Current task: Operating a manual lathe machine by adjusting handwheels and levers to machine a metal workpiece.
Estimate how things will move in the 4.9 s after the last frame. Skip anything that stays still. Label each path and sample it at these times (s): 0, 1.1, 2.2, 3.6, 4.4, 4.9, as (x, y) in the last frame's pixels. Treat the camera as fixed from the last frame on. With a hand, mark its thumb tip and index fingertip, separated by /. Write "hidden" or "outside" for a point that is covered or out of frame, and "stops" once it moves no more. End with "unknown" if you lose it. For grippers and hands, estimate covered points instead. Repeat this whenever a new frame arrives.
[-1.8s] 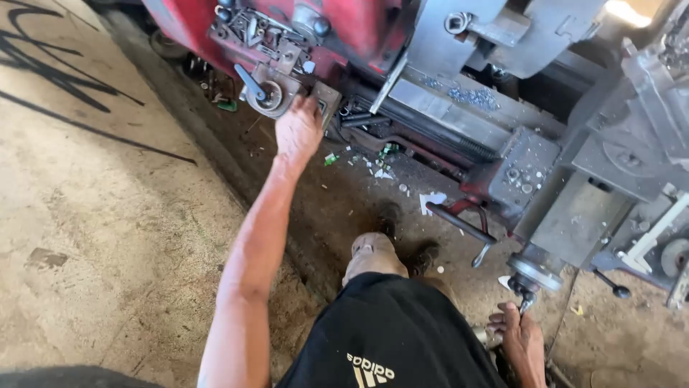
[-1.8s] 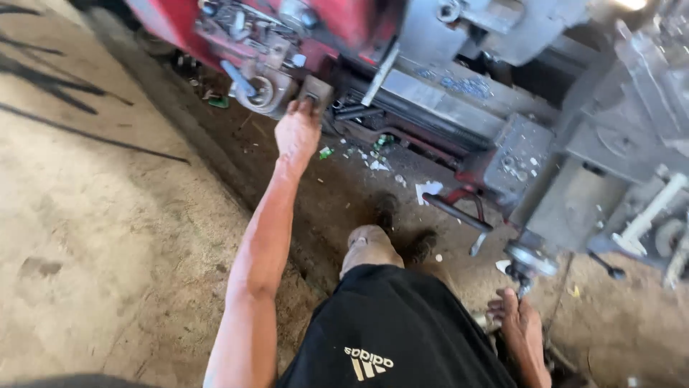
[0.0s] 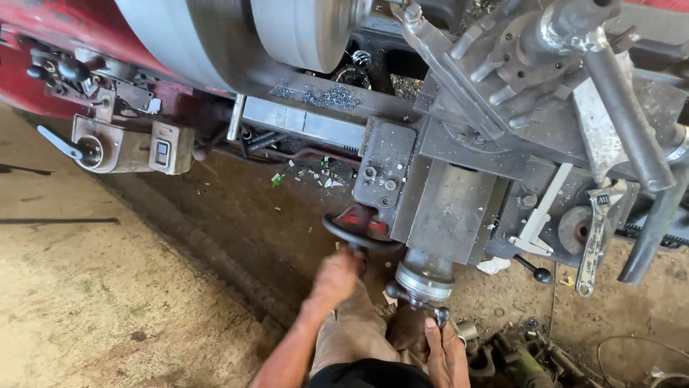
left hand: (363, 254)/(360, 257) (383, 262)/(394, 257) (375, 253)/(392, 252) (338, 284)/(331, 272) (320, 295)/(315, 288) (320, 290)/(298, 278)
right hand: (432, 320)/(426, 342) (424, 320)/(413, 322) (427, 323)/(412, 337) (373, 305)/(368, 332) (418, 329)/(409, 348) (411, 300)/(404, 317)

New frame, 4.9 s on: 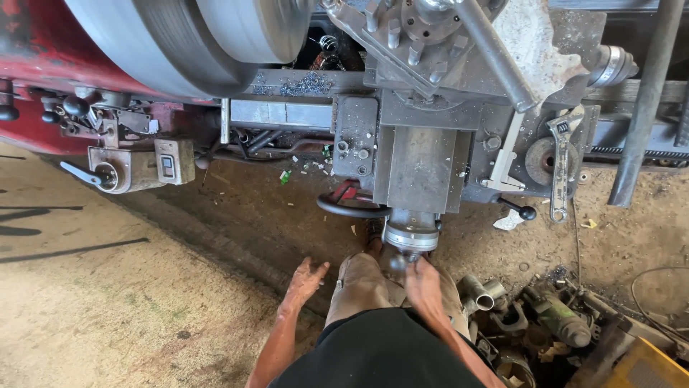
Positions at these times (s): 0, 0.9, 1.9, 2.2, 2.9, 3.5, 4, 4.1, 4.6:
cross-slide ball crank with silver dial: (409, 247) (409, 246) (411, 246) (410, 247) (398, 250) (410, 246) (391, 250) stops
left hand: (327, 263)/(308, 257) (312, 210)/(319, 216) (334, 206)/(336, 195) (327, 196)/(336, 201) (320, 234)/(324, 236) (294, 254)/(298, 267) (301, 248)/(306, 262) (300, 247)/(307, 258) (357, 257)/(370, 252)
right hand: (405, 255)/(402, 272) (420, 264)/(419, 281) (422, 263)/(422, 278) (396, 262)/(391, 267) (409, 274)/(408, 299) (385, 251)/(383, 270) (358, 262)/(356, 286) (355, 265)/(356, 290) (375, 275)/(375, 294)

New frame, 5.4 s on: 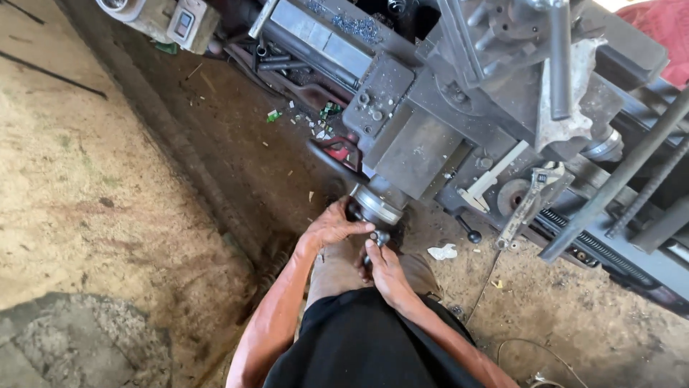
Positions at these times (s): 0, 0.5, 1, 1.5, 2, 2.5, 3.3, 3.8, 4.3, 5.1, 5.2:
left hand: (379, 228)/(365, 208) (373, 228)/(352, 210) (369, 241)/(364, 229) (328, 213)/(332, 206) (354, 211)/(364, 221) (358, 213)/(358, 206) (367, 229)/(368, 218) (366, 230)/(357, 229) (399, 248)/(390, 247) (368, 222)/(375, 218) (372, 224)/(376, 215)
right hand: (370, 243)/(359, 262) (367, 235)/(358, 256) (344, 238)/(342, 235) (336, 225)/(326, 230) (338, 228)/(331, 246) (366, 243)/(356, 260) (350, 236)/(356, 228) (343, 235)/(344, 238) (333, 228)/(331, 244) (349, 238)/(343, 256) (353, 240)/(347, 258)

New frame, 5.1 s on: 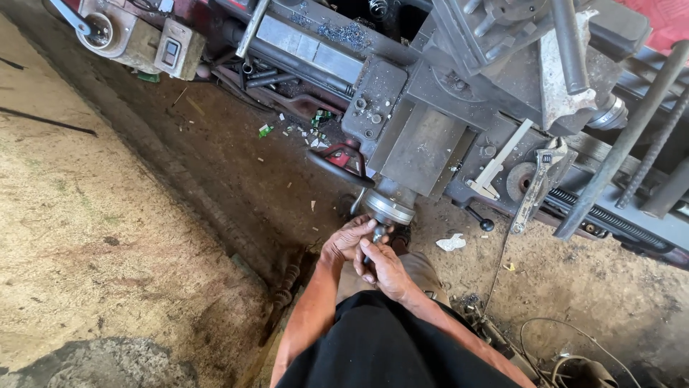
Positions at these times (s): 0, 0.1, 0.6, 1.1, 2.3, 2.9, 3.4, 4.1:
left hand: (378, 223)/(384, 217) (382, 224)/(384, 214) (386, 230)/(371, 211) (387, 228)/(361, 209) (390, 239)/(387, 230) (401, 245)/(398, 239) (400, 245)/(404, 238) (357, 197)/(359, 201)
right hand: (362, 241)/(359, 260) (366, 243)/(363, 261) (380, 247)/(374, 264) (383, 243)/(379, 262) (359, 233)/(357, 241) (390, 246)/(385, 259) (344, 221)/(340, 239) (343, 231)/(342, 248)

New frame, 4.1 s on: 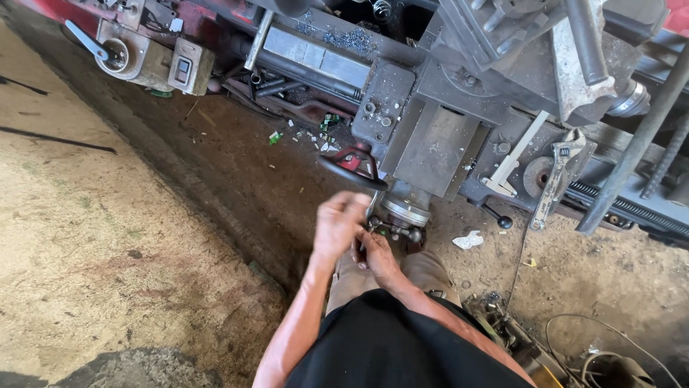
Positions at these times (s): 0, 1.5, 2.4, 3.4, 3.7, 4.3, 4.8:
left hand: (372, 205)/(374, 208) (394, 233)/(407, 225) (407, 235)/(400, 229) (424, 236)/(397, 215) (421, 238)/(391, 218) (419, 236)/(384, 220) (416, 234)/(382, 220)
right hand: (359, 238)/(359, 255) (379, 247)/(376, 271) (392, 253)/(388, 253) (401, 256)/(393, 250) (401, 257)/(392, 250) (397, 256)/(397, 251) (396, 255)/(399, 252)

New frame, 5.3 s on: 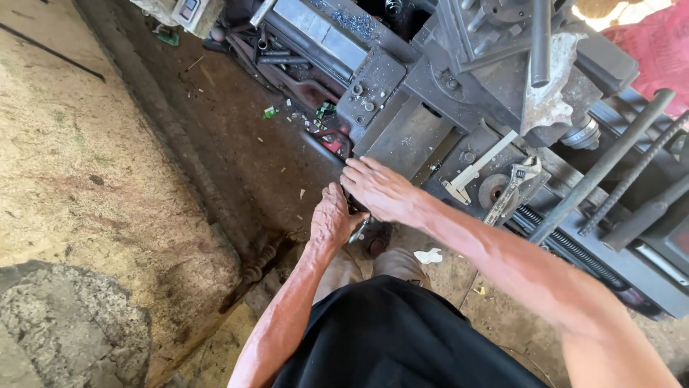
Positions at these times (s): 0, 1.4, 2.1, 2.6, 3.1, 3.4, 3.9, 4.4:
left hand: (370, 213)/(341, 193) (354, 202)/(344, 201) (352, 217)/(353, 207) (369, 216)/(329, 202) (377, 223)/(364, 208) (383, 224)/(363, 207) (386, 224)/(358, 218) (389, 228)/(359, 190)
right hand: (378, 205)/(348, 182) (375, 202)/(347, 185) (383, 202)/(366, 173) (471, 57)/(501, 98) (460, 62)/(483, 97) (494, 51)/(506, 85) (502, 51)/(512, 84) (471, 49)/(493, 96)

